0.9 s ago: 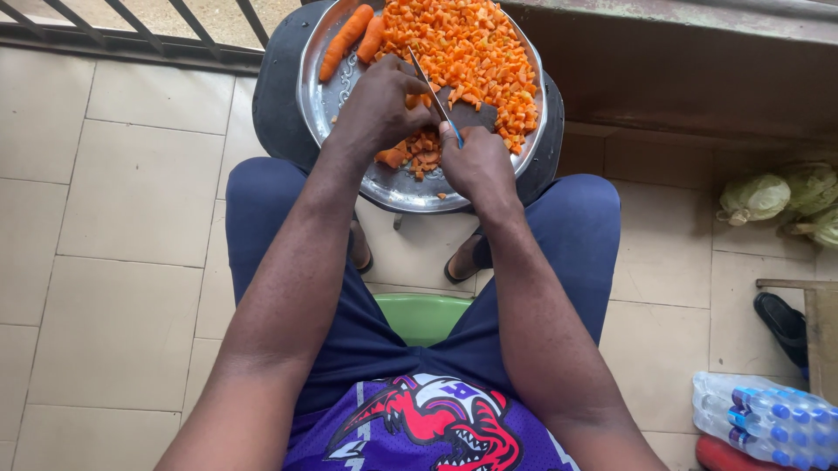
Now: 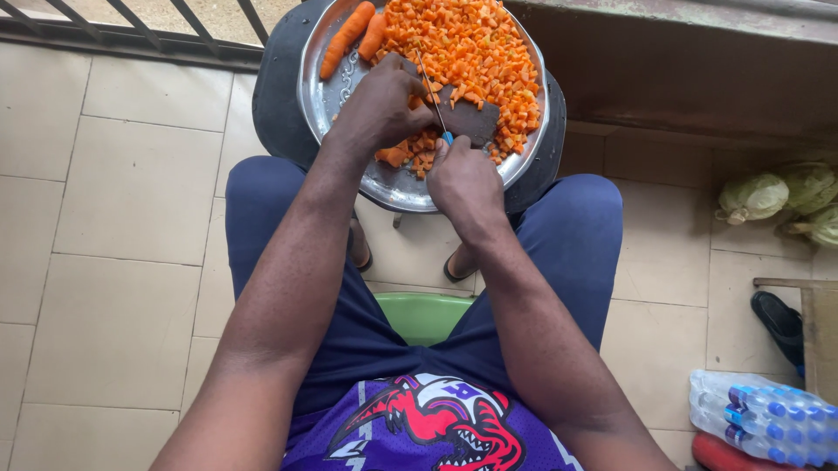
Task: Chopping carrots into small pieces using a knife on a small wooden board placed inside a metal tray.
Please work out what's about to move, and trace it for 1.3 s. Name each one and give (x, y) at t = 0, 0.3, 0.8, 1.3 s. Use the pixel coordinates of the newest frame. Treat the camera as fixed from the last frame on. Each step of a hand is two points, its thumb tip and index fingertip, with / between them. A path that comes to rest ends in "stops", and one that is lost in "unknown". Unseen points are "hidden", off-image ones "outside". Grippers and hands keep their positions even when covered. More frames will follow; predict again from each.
small knife with blue handle: (435, 102) (439, 102) (450, 111) (458, 103)
partly cut carrot piece: (415, 98) (416, 99) (421, 94) (416, 72)
left hand: (430, 113)/(425, 96) (431, 115)/(427, 95) (429, 113)/(428, 98) (419, 78)/(405, 43)
right hand: (441, 140)/(460, 155) (447, 140)/(465, 155) (453, 132)/(461, 169) (461, 135)/(476, 166)

